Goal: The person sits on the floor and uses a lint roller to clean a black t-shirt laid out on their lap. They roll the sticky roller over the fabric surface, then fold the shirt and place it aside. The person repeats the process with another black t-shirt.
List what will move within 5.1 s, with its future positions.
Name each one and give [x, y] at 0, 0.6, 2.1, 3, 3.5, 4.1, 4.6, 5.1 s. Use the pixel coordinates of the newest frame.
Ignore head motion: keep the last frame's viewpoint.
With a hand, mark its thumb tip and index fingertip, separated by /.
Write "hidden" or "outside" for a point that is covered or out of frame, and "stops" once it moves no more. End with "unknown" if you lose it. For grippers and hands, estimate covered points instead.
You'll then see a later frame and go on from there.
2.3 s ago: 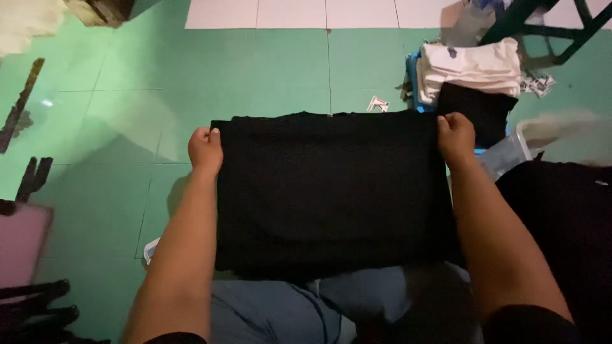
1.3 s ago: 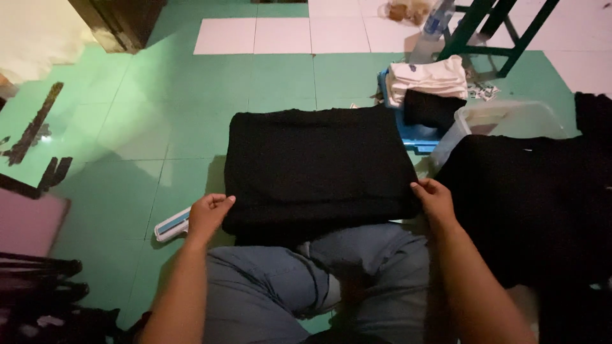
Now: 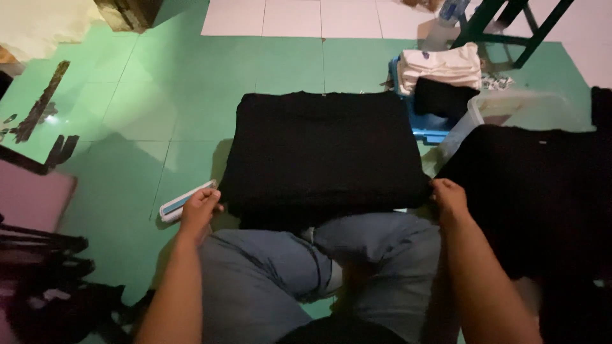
black t-shirt: [323, 150] [326, 137] [325, 144] stops
white lint roller: [179, 205] [179, 205] [179, 205] [158, 174] [321, 166] [351, 166] [390, 155] [423, 157]
left hand: [217, 193]/[220, 193] [274, 115]/[275, 106] [204, 225]/[183, 228] [181, 189]/[179, 189] [345, 183]/[342, 185] [310, 168]/[308, 161] [281, 161]/[267, 141] [278, 160]/[265, 140]
right hand: [430, 182]/[430, 183] [370, 122]/[367, 114] [355, 156]/[363, 130] [385, 178]/[413, 163] [350, 185]/[330, 192] [391, 135]/[378, 137] [415, 138]/[417, 143] [448, 138]/[447, 145]

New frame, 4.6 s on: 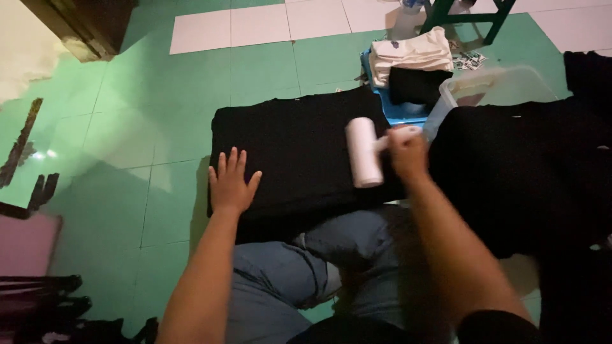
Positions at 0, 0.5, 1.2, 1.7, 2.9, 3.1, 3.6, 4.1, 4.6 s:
white lint roller: [368, 151] [401, 148] [344, 119] [367, 119] [343, 158] [376, 153] [334, 144] [358, 154] [394, 148]
right hand: [390, 131]/[393, 135] [422, 126]/[422, 133] [360, 95]/[361, 100] [392, 102]/[392, 110] [364, 143]/[365, 148] [403, 141]/[403, 146] [360, 128]/[358, 132] [377, 133]/[381, 144] [426, 131]/[421, 140]

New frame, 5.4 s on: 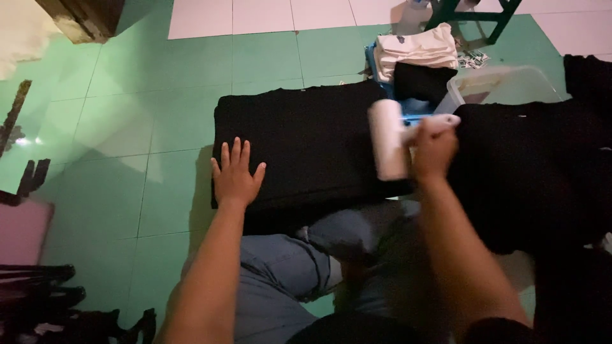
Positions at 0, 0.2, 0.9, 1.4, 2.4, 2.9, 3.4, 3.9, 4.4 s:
white lint roller: [394, 139] [333, 138] [410, 132] [316, 140] [342, 112] [393, 108] [315, 151] [406, 140] [339, 153]
right hand: [422, 123]/[422, 131] [356, 119]/[356, 125] [435, 110]/[439, 123] [337, 117]/[338, 123] [362, 91]/[366, 96] [415, 80]/[417, 92] [332, 131]/[338, 138] [426, 116]/[432, 125] [360, 133]/[365, 139]

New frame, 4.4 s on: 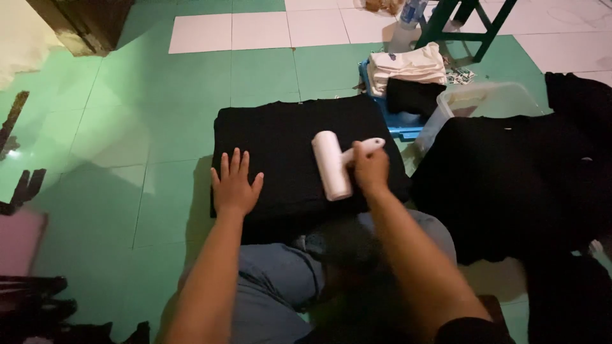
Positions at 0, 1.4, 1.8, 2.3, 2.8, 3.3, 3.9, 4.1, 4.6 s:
white lint roller: [336, 164] [387, 168] [354, 145] [278, 152] [308, 150] [300, 161] [199, 170] [243, 154] [304, 168]
left hand: [261, 174]/[246, 156] [367, 194]/[358, 164] [366, 214]/[364, 200] [296, 168]/[292, 166] [279, 151]/[283, 140] [280, 152]/[278, 154] [163, 174]/[165, 176] [219, 165]/[216, 158] [281, 165]/[281, 164]
right hand: [356, 145]/[361, 150] [416, 153]/[402, 162] [388, 150]/[383, 156] [306, 215]/[300, 195] [351, 166]/[357, 151] stops

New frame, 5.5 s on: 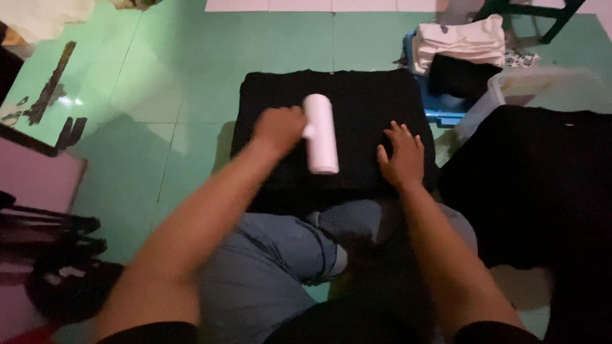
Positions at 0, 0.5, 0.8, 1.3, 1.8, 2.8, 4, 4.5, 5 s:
white lint roller: [319, 134] [303, 142] [235, 147] [303, 108] [319, 105] [322, 112] [233, 132] [350, 139] [277, 140]
left hand: [294, 122]/[296, 126] [279, 131]/[280, 135] [202, 139]/[205, 144] [277, 96]/[280, 102] [296, 91]/[296, 94] [296, 103]/[297, 107] [206, 117]/[209, 127] [327, 126]/[327, 131] [252, 131]/[252, 138]

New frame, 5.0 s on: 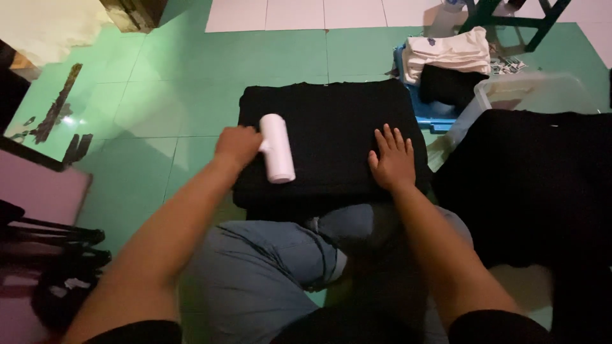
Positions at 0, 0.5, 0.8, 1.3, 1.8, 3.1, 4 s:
white lint roller: [275, 148] [228, 139] [304, 130] [268, 137] [204, 130] [201, 152] [269, 155]
left hand: [251, 140]/[252, 147] [192, 139]/[195, 145] [275, 121]/[278, 127] [241, 130]/[243, 136] [169, 139]/[173, 146] [167, 150]/[172, 157] [243, 150]/[245, 154]

